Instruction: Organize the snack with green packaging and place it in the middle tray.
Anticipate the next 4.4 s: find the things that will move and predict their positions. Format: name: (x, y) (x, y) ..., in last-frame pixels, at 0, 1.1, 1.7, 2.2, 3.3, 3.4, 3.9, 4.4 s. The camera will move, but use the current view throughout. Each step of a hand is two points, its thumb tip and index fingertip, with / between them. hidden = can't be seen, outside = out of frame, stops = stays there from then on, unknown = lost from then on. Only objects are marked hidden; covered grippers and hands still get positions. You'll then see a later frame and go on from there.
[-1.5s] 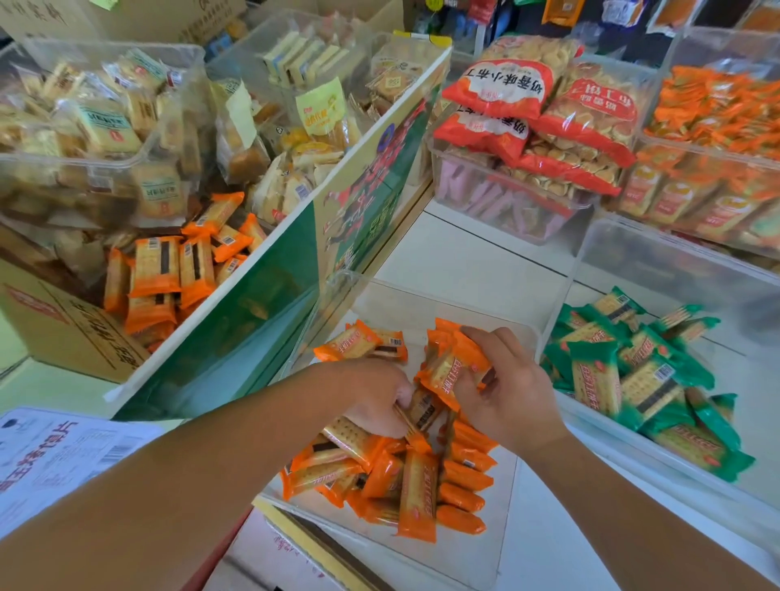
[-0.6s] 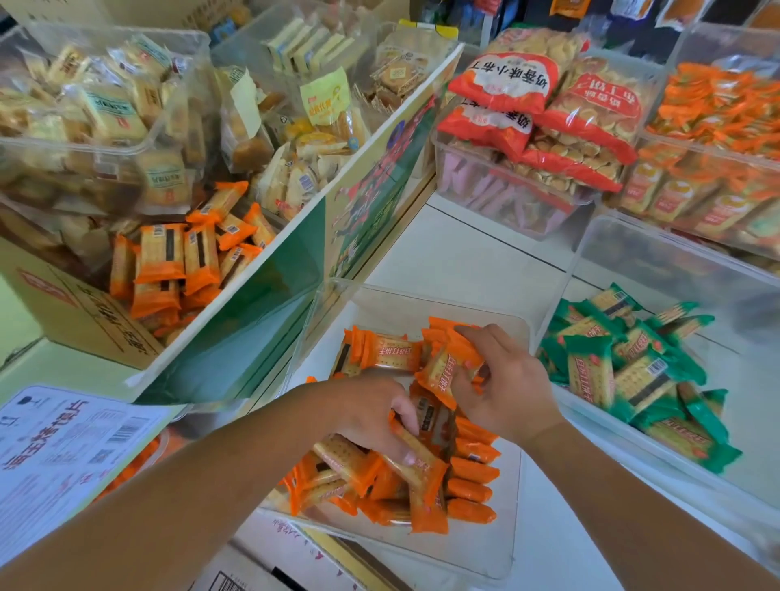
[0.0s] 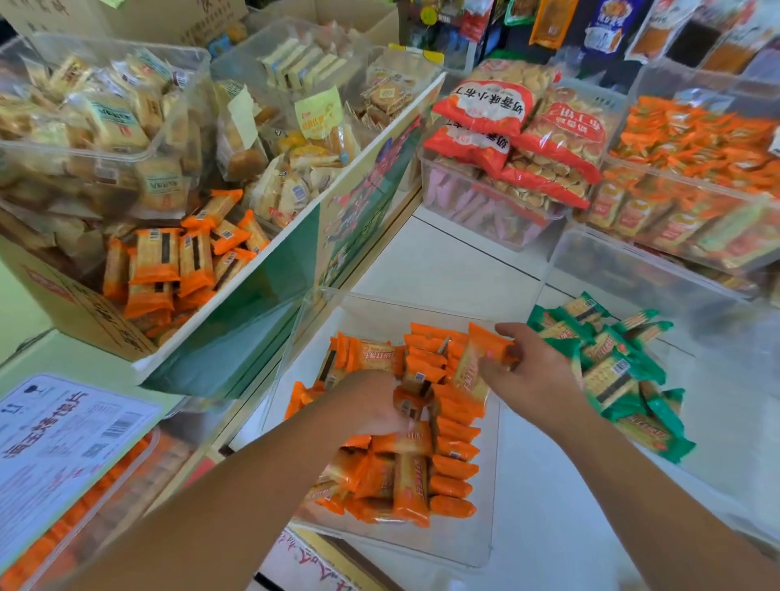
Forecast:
orange cracker packet: (475, 366) (444, 382) (457, 381) (468, 378) hidden hidden hidden hidden
orange cracker packet: (402, 439) (411, 453) (406, 445) (409, 426) (371, 429) (363, 402) hidden hidden
left hand: (413, 419)/(397, 394) (422, 429)/(412, 425) (405, 443)/(406, 393) (397, 423)/(411, 381) (368, 439)/(359, 433) (356, 414)/(357, 390) (427, 509)/(398, 472) (430, 502)/(425, 476)
right hand: (481, 357)/(492, 327) (419, 391)/(428, 378) (457, 404)/(464, 355) (468, 402)/(473, 356) (417, 440)/(415, 380) (424, 434)/(424, 392) (447, 489)/(446, 466) (406, 528)/(422, 479)

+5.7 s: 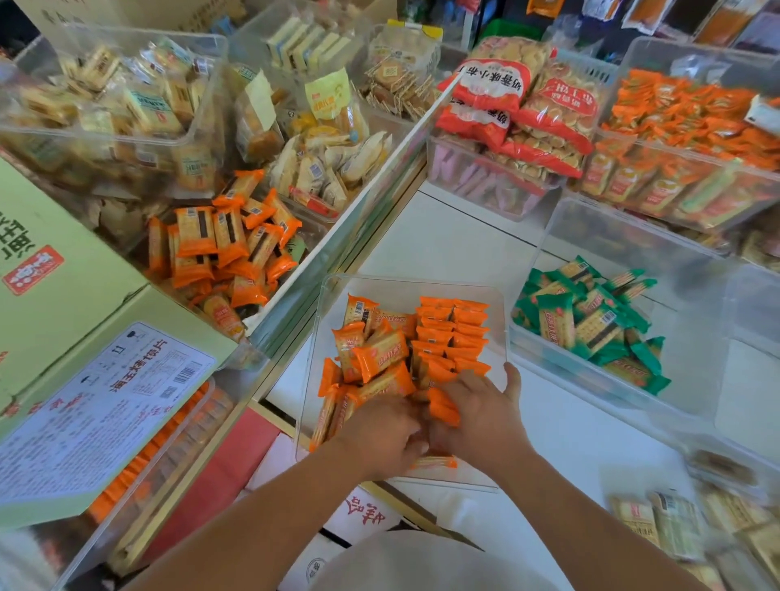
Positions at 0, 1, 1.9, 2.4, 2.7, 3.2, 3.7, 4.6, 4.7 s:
orange cracker packet: (444, 409) (467, 372) (465, 371) (434, 383) (434, 387) (434, 387) (434, 387) hidden hidden
orange cracker packet: hidden hidden hidden (415, 416) (425, 418) (424, 409) (437, 396) hidden hidden
orange cracker packet: hidden (426, 459) (426, 459) (426, 459) (426, 459) (426, 459) (413, 425) hidden hidden
left hand: (424, 444)/(410, 443) (428, 408)/(412, 411) (444, 435)/(431, 410) (409, 418)/(420, 405) (414, 421)/(411, 406) (408, 452)/(406, 454) (400, 403)/(409, 409) (414, 311)/(418, 308) (410, 305)/(415, 306)
right hand: (433, 423)/(441, 398) (469, 384)/(473, 359) (469, 381)/(468, 354) (429, 405)/(430, 375) (427, 407)/(428, 378) (429, 415)/(434, 394) (414, 436)/(407, 406) (449, 327)/(450, 310) (455, 324)/(452, 300)

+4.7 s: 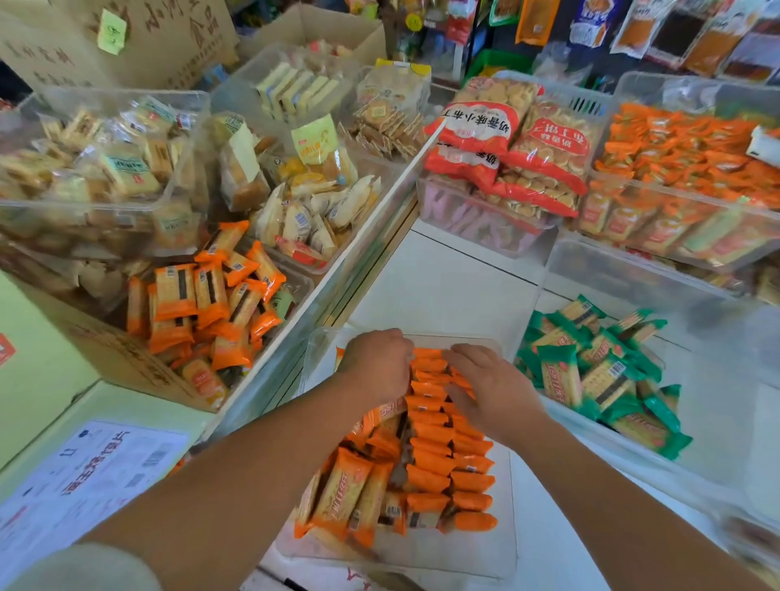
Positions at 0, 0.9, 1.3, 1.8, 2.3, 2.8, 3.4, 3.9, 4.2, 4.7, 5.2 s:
orange cracker packet: hidden hidden (385, 379) (385, 379) (381, 386) (377, 393) (382, 379) (392, 373) (394, 369) (377, 370) (385, 364)
left hand: (401, 362)/(407, 361) (391, 410)/(387, 373) (387, 416)/(394, 365) (362, 394)/(393, 367) (382, 379)/(385, 373) (378, 386)/(381, 385) (376, 389)/(388, 369) (392, 385)/(388, 374) (406, 374)/(384, 377) (375, 382)/(384, 370) (381, 376)/(380, 376)
right hand: (449, 384)/(446, 355) (421, 382)/(419, 366) (407, 384)/(403, 371) (397, 385)/(399, 356) (388, 391)/(374, 339) (400, 397)/(385, 377) (394, 399)/(390, 346) (399, 377)/(388, 362) (416, 382)/(398, 360) (399, 386)/(379, 354) (399, 396)/(386, 353)

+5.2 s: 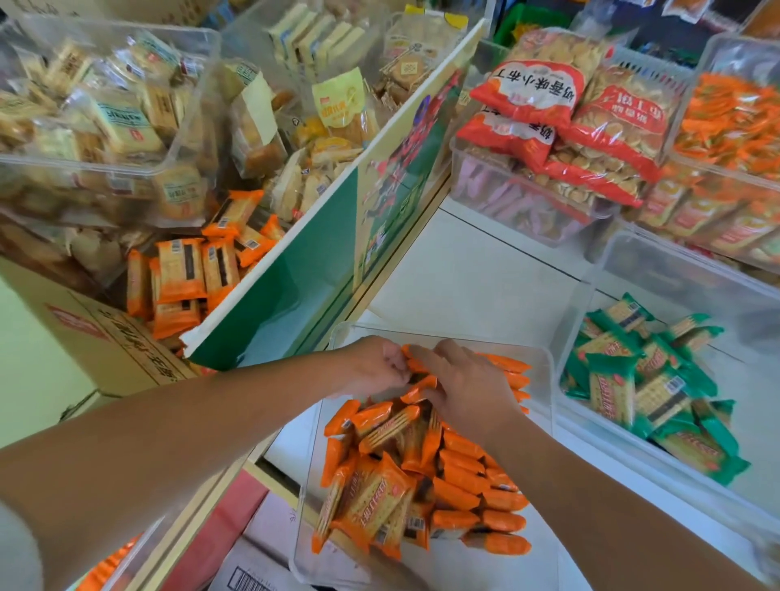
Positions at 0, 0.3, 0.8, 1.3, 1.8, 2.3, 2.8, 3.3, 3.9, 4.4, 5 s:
clear plastic tray of orange snack packets: (429, 453) (429, 453) (429, 453) (429, 453) (429, 453) (429, 453) (441, 502) (508, 556) (528, 553) stops
orange cracker packet: (390, 429) (390, 429) (393, 427) (435, 408) (499, 432) (536, 538) outside outside (649, 547) (574, 496) (609, 489)
orange cracker packet: hidden hidden hidden hidden hidden (382, 466) (382, 466) (382, 466) (382, 466) (481, 446) (522, 500)
left hand: (410, 377)/(409, 376) (427, 412)/(408, 413) (407, 413)/(398, 410) (413, 408)/(413, 393) (397, 383)/(398, 383) (443, 465)/(447, 467) (477, 554)/(479, 555) (486, 532)/(492, 544) (515, 462)/(493, 412) (499, 471)/(493, 442) (482, 481)/(489, 460)
right hand: (427, 398)/(417, 352) (425, 386)/(425, 362) (453, 387)/(445, 374) (424, 413)/(419, 384) (499, 402)/(515, 408) (510, 470)/(525, 459) (534, 543)/(553, 551) (617, 570)/(635, 587) (615, 507)/(628, 506) (558, 480)/(570, 472) (596, 470)/(601, 459)

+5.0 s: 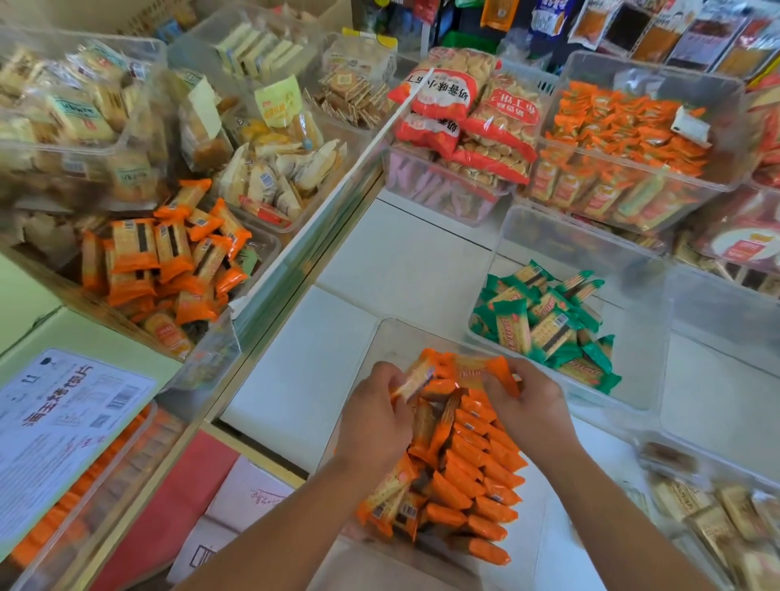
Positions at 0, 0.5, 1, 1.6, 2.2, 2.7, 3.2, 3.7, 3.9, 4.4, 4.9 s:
orange cracker packet: (484, 372) (448, 370) (398, 362) (424, 346) (401, 351) (403, 348) (403, 348) hidden hidden hidden hidden
orange cracker packet: (414, 378) (410, 396) (374, 388) (407, 359) (397, 365) (403, 361) (403, 361) hidden hidden hidden hidden
orange cracker packet: hidden hidden hidden hidden hidden (420, 408) (418, 411) (403, 370) (401, 370) stops
orange cracker packet: hidden hidden hidden hidden hidden hidden (429, 436) (429, 436) (429, 436) (448, 403) (442, 402)
left hand: (403, 396)/(406, 377) (409, 395)/(410, 381) (351, 398)/(358, 381) (416, 377)/(393, 341) (403, 411)/(399, 385) (427, 430)/(408, 402) (415, 424)/(421, 409) (389, 426)/(389, 413) (420, 429)/(409, 410) (461, 420)/(436, 411) (444, 412)/(444, 382)
right hand: (489, 375)/(493, 367) (435, 397)/(441, 366) (400, 376)/(406, 347) (419, 348)/(432, 331) (416, 362)/(419, 340) (440, 406)/(423, 396) (444, 410)/(424, 390) (398, 376)/(405, 364) (420, 366)/(421, 353) (474, 400)/(470, 392) (453, 389)/(451, 371)

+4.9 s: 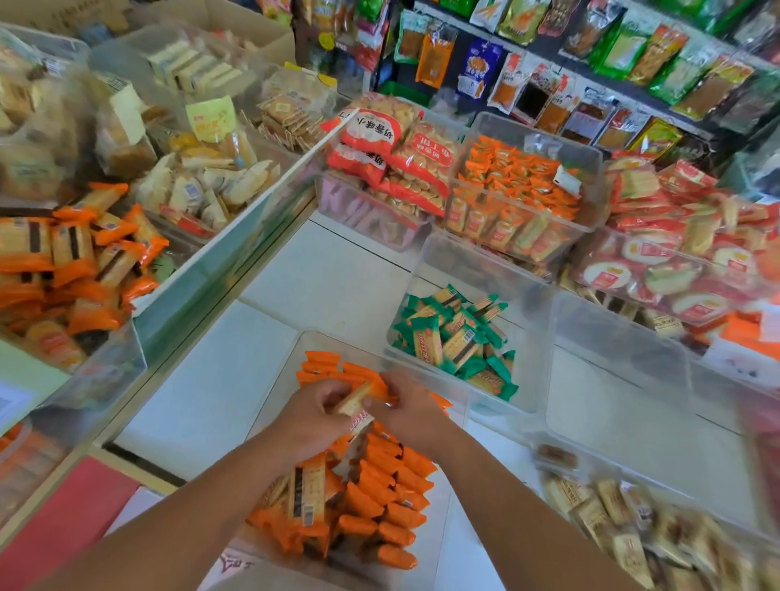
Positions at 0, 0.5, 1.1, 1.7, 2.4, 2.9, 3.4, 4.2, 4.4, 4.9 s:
orange cracker packet: (308, 494) (308, 494) (309, 492) (346, 417) (346, 430) (346, 429) (343, 426) hidden hidden hidden
orange cracker packet: hidden hidden hidden (298, 503) (298, 503) (298, 503) (304, 497) (290, 482) (303, 476) (285, 478)
orange cracker packet: hidden hidden hidden hidden hidden (329, 458) (337, 451) (327, 482) (344, 445) (333, 410)
left hand: (358, 419)/(360, 391) (355, 440)/(354, 405) (322, 476)/(315, 454) (337, 430)/(341, 403) (334, 469)/(323, 434) (329, 463)/(337, 442) (295, 450)/(308, 428) (308, 507)/(284, 455) (326, 506)/(290, 460) (306, 483)/(298, 450)
right hand: (367, 396)/(367, 380) (363, 411)/(363, 373) (331, 421)/(347, 389) (351, 432)/(344, 408) (349, 443)/(357, 427) (355, 437)/(357, 430) (349, 455)/(349, 447) (321, 494)/(327, 472) (334, 455)/(350, 426) (321, 423)/(335, 381)

